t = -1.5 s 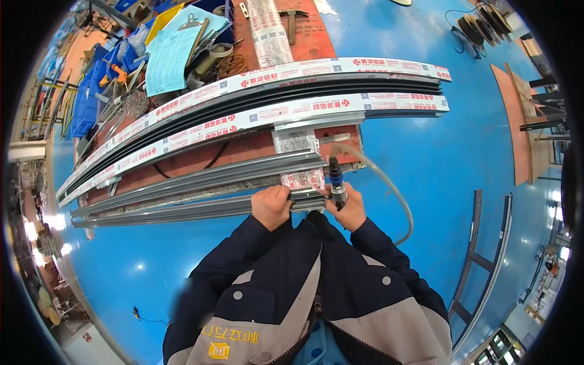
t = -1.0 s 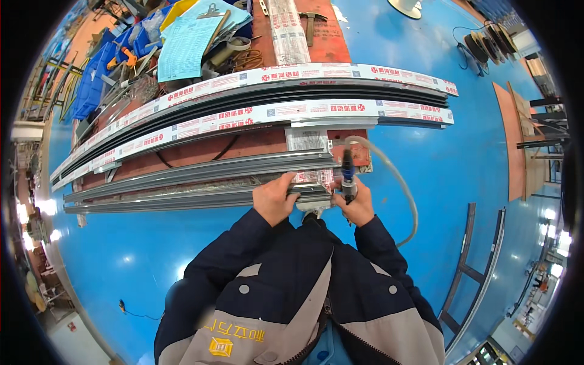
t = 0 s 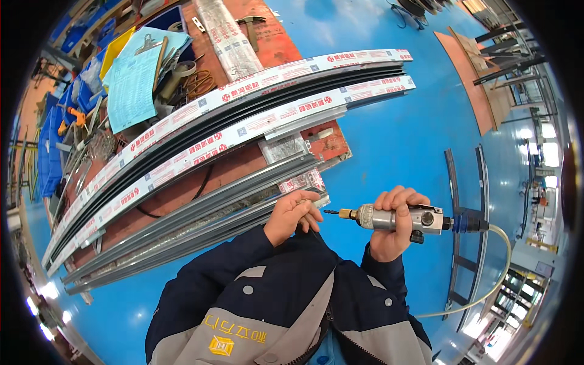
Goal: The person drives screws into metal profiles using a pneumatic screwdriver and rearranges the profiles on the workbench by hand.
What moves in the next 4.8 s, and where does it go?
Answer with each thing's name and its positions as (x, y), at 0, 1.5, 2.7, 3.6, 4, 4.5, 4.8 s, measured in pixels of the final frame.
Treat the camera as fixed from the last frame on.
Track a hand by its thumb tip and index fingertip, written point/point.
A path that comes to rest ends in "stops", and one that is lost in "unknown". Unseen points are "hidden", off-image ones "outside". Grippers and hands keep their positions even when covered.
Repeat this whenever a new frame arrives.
silver pneumatic screwdriver: (403, 219) (389, 209) (361, 200) (344, 205) stops
long gray metal profile: (193, 243) (193, 243) (193, 243) (170, 249) (166, 250) stops
left hand: (309, 204)/(318, 201) (313, 218)/(317, 215) (299, 199)/(310, 192) (285, 204)/(287, 194) (285, 203)/(285, 196) stops
right hand: (400, 206)/(412, 200) (382, 198)/(394, 192) (333, 190)/(350, 184) (316, 195)/(328, 190) stops

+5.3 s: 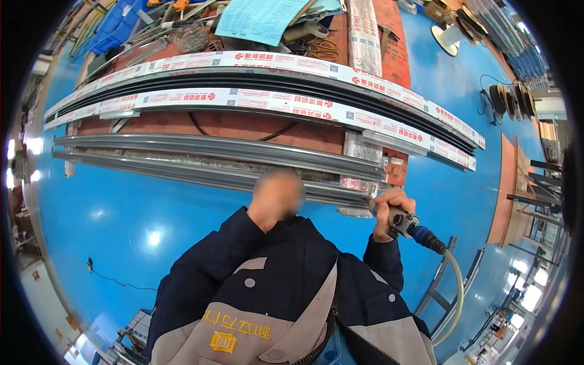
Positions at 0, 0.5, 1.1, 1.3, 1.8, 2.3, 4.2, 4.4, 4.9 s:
silver pneumatic screwdriver: (401, 221) (408, 213) (346, 203) (214, 206) (72, 169) (50, 150) (55, 151) stops
long gray metal profile: (205, 173) (205, 173) (205, 173) (205, 173) (205, 173) (205, 173) (68, 157) (70, 157) (78, 158)
left hand: (292, 192)/(298, 181) (265, 178)/(272, 175) (215, 179)/(222, 180) (157, 187)/(161, 187) (81, 188)/(83, 188) (55, 165)/(55, 163) (60, 160)/(60, 156) (62, 162)/(62, 156) (68, 166)/(69, 162)
right hand: (382, 203)/(392, 204) (388, 200)/(390, 200) (359, 187)/(352, 187) (200, 187)/(205, 185) (72, 168)/(68, 164) (51, 152)/(49, 148) (57, 146)/(56, 145) stops

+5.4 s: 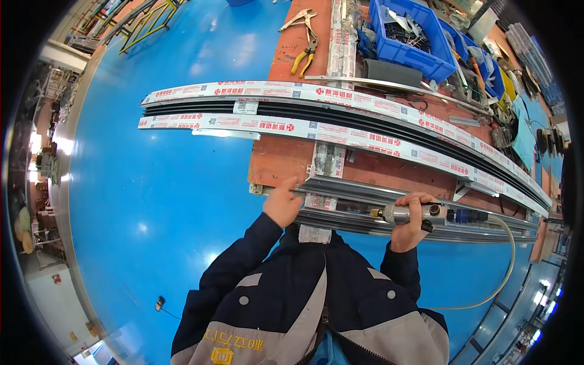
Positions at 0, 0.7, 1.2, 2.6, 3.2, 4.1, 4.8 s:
silver pneumatic screwdriver: (416, 214) (411, 198) (392, 187) (384, 196) (374, 200) (369, 195) (368, 201)
left hand: (296, 199)/(298, 185) (298, 190)/(306, 180) (316, 200)/(322, 188) (318, 195)/(322, 201) (319, 188)/(323, 195) (323, 192)/(328, 187) (327, 194)/(326, 194)
right hand: (414, 201)/(421, 201) (404, 183)/(414, 183) (384, 173)/(394, 169) (371, 185)/(385, 181) (355, 190)/(373, 184) (352, 184)/(368, 181) (353, 191)/(368, 188)

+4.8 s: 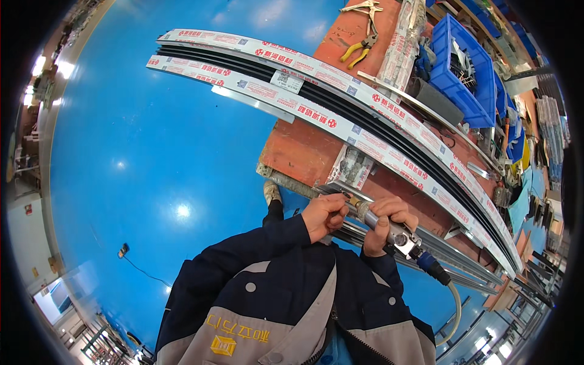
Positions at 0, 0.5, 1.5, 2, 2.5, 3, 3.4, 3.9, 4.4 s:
silver pneumatic screwdriver: (394, 234) (394, 233) (392, 225) (389, 224) (376, 219) (413, 232) (416, 223) (415, 235) (403, 260)
left hand: (343, 202)/(343, 202) (342, 203)/(346, 198) (318, 195)/(324, 187) (318, 194)/(323, 185) (320, 198)/(326, 186) (311, 191)/(317, 180) (319, 207)/(324, 197) (341, 229)/(351, 221) (322, 238)/(332, 230)
right hand: (384, 219)/(397, 220) (384, 218)/(397, 218) (375, 210)/(391, 212) (369, 206)/(383, 209) (354, 199)/(367, 202) (395, 211)/(406, 211) (431, 214)/(428, 214) (430, 226)/(427, 226) (419, 254)/(417, 255)

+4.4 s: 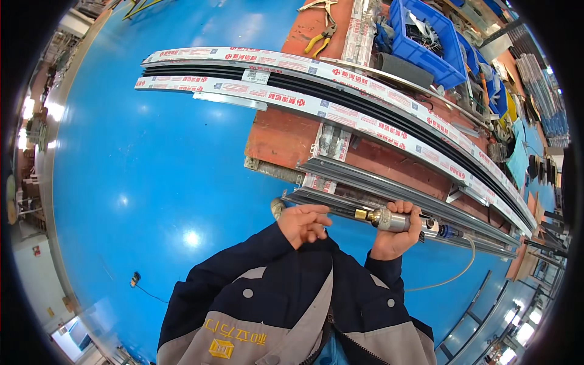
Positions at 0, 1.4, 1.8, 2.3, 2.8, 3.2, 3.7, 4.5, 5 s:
silver pneumatic screwdriver: (401, 222) (387, 225) (387, 225) (373, 240) (359, 228) (357, 224) (349, 219) (342, 215) (341, 213)
long gray metal profile: (429, 232) (429, 232) (429, 232) (429, 232) (429, 232) (429, 232) (429, 232) (413, 235) (410, 235)
left hand: (315, 216)/(324, 208) (305, 210)/(306, 210) (309, 208)/(311, 211) (310, 205)/(311, 213) (309, 207)/(317, 202) (309, 208)/(317, 199) (303, 212)/(303, 199) (304, 214)/(304, 192) (304, 216)/(304, 191)
right hand: (417, 211)/(414, 213) (386, 215)/(391, 214) (385, 214)/(391, 213) (360, 227)/(372, 223) (338, 218)/(355, 213) (336, 211)/(352, 207) (323, 204)/(336, 203) (315, 200)/(328, 201) (313, 200)/(327, 198)

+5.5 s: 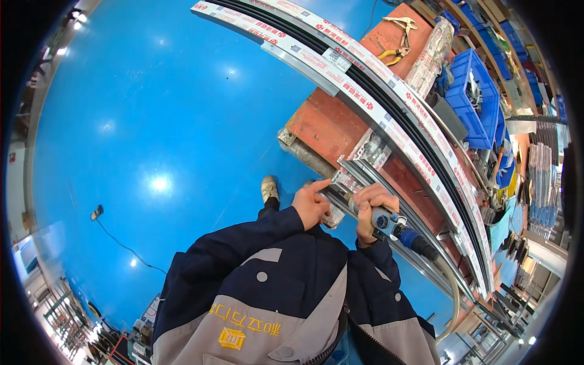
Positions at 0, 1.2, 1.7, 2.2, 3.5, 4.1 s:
silver pneumatic screwdriver: (383, 221) (417, 162) (385, 134) (430, 172) (419, 196) (413, 188)
long gray metal profile: (409, 255) (424, 260) stops
long gray metal profile: (422, 227) (431, 239) (371, 177) (448, 243) (443, 232) (439, 237)
left hand: (324, 207)/(329, 182) (378, 210)/(383, 206) (383, 204)/(393, 199) (372, 201)/(382, 195) (349, 169)/(349, 163) (349, 169)/(349, 164)
right hand: (363, 200)/(374, 205) (396, 147)/(410, 147) (358, 138)/(366, 127) (407, 156)/(418, 155) (402, 178)/(415, 179) (389, 174)/(402, 172)

